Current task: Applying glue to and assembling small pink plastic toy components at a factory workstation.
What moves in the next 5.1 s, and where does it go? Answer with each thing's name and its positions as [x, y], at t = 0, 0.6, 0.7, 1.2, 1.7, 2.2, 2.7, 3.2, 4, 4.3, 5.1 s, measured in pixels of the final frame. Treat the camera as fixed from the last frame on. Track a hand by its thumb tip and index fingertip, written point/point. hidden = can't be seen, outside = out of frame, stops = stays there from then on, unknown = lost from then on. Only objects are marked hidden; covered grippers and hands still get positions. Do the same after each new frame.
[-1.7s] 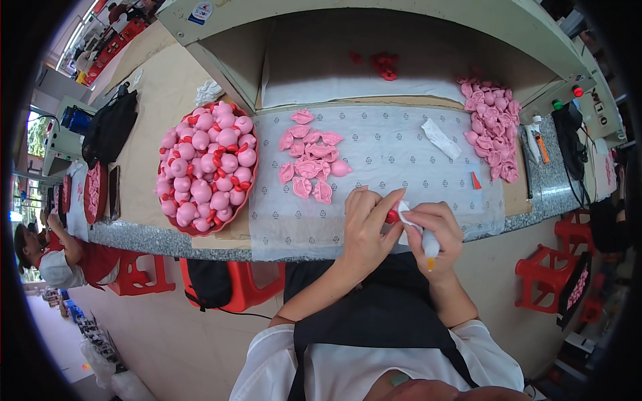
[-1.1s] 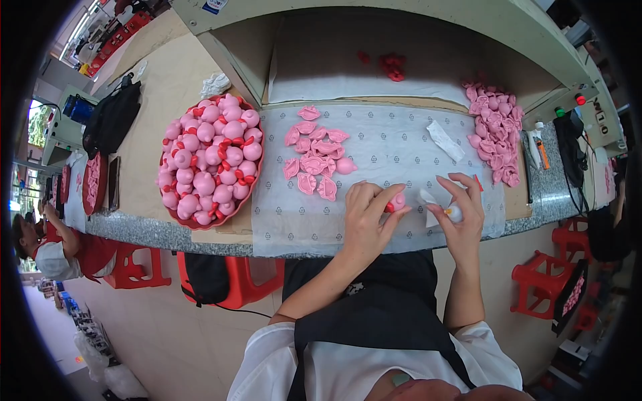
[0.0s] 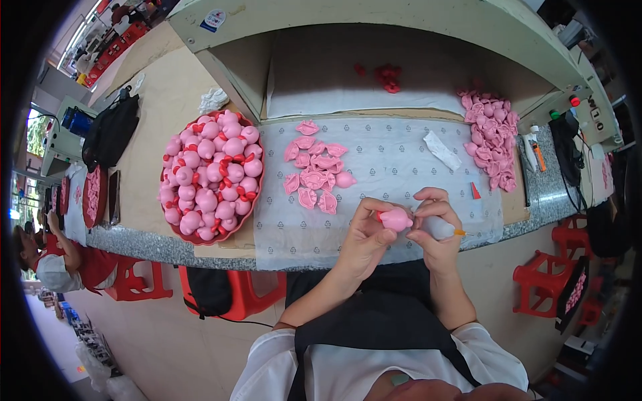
glue bottle with orange nozzle: [440, 229] [437, 233] [437, 232] [443, 235] [436, 219] [438, 221] [444, 217] [433, 224] [432, 231] [453, 297] [430, 233]
round pink toy with red feet: [395, 220] [396, 219] [396, 218] [402, 229] [402, 221] [410, 226] [416, 217] [409, 230] [411, 243] [425, 317] [407, 248]
left hand: [394, 235]/[390, 210] [379, 221]/[385, 212] [379, 218]/[385, 211] [408, 243]/[402, 219] [382, 208]/[408, 209] [394, 217]/[416, 216] [388, 212]/[409, 217] [401, 232]/[412, 208] [407, 248]/[417, 234] [419, 329]/[437, 311] [403, 258]/[414, 238]
right hand: [404, 236]/[417, 216] [405, 231]/[411, 220] [406, 230]/[412, 220] [412, 236]/[417, 226] [410, 234]/[405, 204] [416, 238]/[408, 214] [424, 220]/[414, 206] [422, 226]/[402, 221] [423, 243]/[399, 231] [435, 326]/[410, 299] [423, 251]/[393, 239]

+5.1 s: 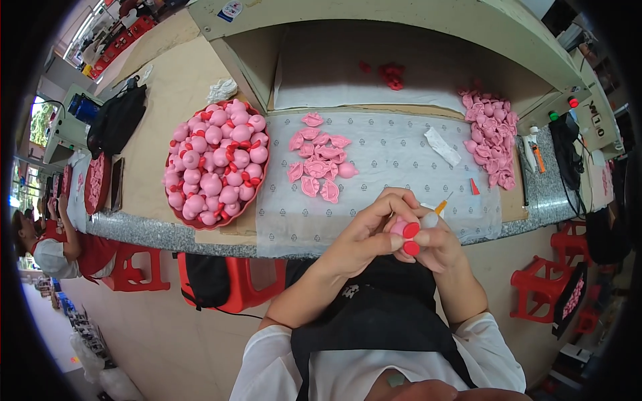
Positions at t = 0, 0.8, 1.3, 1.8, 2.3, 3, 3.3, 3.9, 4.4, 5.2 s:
glue bottle with orange nozzle: [428, 221] [424, 217] [414, 211] [406, 222] [429, 226] [413, 232] [417, 225] [406, 229] [419, 224] [445, 200]
round pink toy with red feet: [405, 235] [401, 227] [392, 219] [387, 211] [401, 211] [395, 212] [394, 207] [384, 207] [280, 217] [152, 163]
left hand: [402, 243]/[412, 225] [395, 229]/[415, 212] [389, 224]/[401, 211] [380, 219]/[376, 196] [393, 219]/[396, 199] [385, 211]/[391, 200] [385, 209]/[390, 192] [378, 211]/[384, 200] [274, 207]/[278, 207] [158, 161]/[155, 151]
right hand: [421, 238]/[392, 228] [414, 226]/[392, 219] [403, 217]/[390, 214] [381, 224]/[393, 202] [397, 225]/[411, 202] [391, 222]/[398, 203] [391, 218]/[402, 195] [384, 219]/[393, 203] [402, 221]/[405, 204] [430, 189]/[432, 180]

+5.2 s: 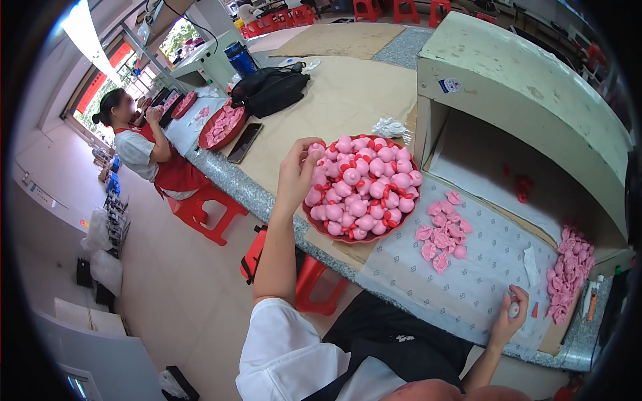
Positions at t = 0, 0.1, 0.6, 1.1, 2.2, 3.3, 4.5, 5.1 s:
glue bottle with orange nozzle: [514, 310] [514, 311] [510, 311] [513, 314] [504, 319] [499, 323] [496, 322] [490, 331]
red plastic feet piece: [507, 169] [507, 169] [507, 169] [507, 169] [490, 298] [482, 306] [477, 317] [469, 322]
pink plastic half shell: [453, 197] [453, 197] [453, 197] hidden [456, 194] [491, 303] [479, 314] [484, 312]
left hand: [323, 153]/[323, 144] [327, 157]/[328, 147] [327, 179]/[319, 159] [495, 178]/[510, 169] [455, 192]/[452, 178] [483, 305]/[491, 297] [484, 301]/[474, 310] [482, 313]/[470, 314]
right hand: [509, 296]/[513, 290] [508, 296]/[512, 290] [505, 297]/[510, 292] [505, 301]/[511, 296] [493, 308]/[505, 299] [486, 308]/[497, 296] [481, 315]/[486, 311] [471, 326]/[478, 321]

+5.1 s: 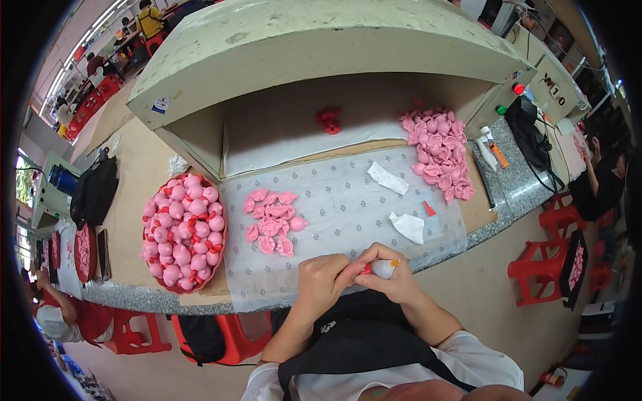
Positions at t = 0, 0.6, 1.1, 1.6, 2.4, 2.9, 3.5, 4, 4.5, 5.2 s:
glue bottle with orange nozzle: [382, 269] [385, 250] [404, 248] [432, 258] [395, 287] stops
red plastic feet piece: [366, 269] [366, 264] [341, 263] [352, 272] [354, 273] [355, 273] [356, 272] stops
pink plastic half shell: [358, 259] [360, 255] [338, 250] [354, 259] [356, 261] [357, 261] [358, 261] stops
left hand: [358, 261]/[348, 270] [357, 276]/[357, 245] [323, 261]/[338, 234] [333, 262]/[357, 247] [336, 265]/[360, 249] unknown
right hand: [357, 279]/[361, 269] [367, 257]/[369, 252] [401, 259]/[400, 234] [431, 269]/[446, 236] [370, 306]/[404, 276] [372, 305]/[398, 278] [369, 306]/[397, 280] [371, 306]/[397, 279] [371, 309]/[405, 283] [373, 306]/[406, 283]

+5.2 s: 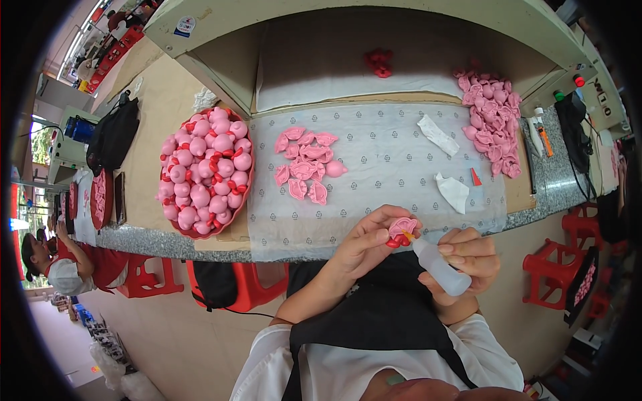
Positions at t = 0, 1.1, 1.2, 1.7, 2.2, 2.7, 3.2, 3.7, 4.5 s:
glue bottle with orange nozzle: [439, 266] [447, 260] [449, 259] [453, 260] [457, 261] [456, 262] [452, 262] stops
left hand: [385, 233]/[405, 215] [384, 236]/[406, 214] [383, 235]/[406, 213] [381, 233]/[404, 211] [382, 234]/[405, 209] [382, 234]/[402, 207] stops
right hand: [411, 281]/[453, 261] [414, 274]/[454, 252] [416, 272]/[454, 252] [424, 271]/[466, 255] [430, 269]/[470, 257] [428, 271]/[470, 258] [424, 273]/[465, 257] stops

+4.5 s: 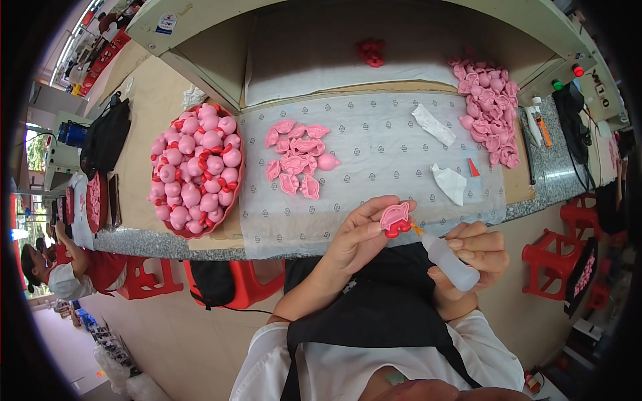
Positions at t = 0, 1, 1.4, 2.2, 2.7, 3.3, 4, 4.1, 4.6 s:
glue bottle with orange nozzle: [449, 262] [456, 256] [462, 259] [449, 269] [437, 268] [436, 264] [458, 261] [484, 237] [485, 122]
red plastic feet piece: [397, 229] [396, 227] [395, 227] [395, 227] [396, 229] [397, 231] [390, 228] [377, 224] [360, 205]
pink plastic half shell: [394, 216] [392, 214] [392, 213] [391, 214] [395, 215] [396, 216] [388, 213] [373, 210] [356, 191]
right hand: [420, 275]/[464, 256] [426, 269]/[475, 249] [440, 277]/[482, 253] [418, 284]/[466, 261] [407, 285]/[453, 262] [408, 281]/[453, 260] [437, 280]/[479, 250] [470, 246]/[499, 225] [478, 123]/[489, 115]

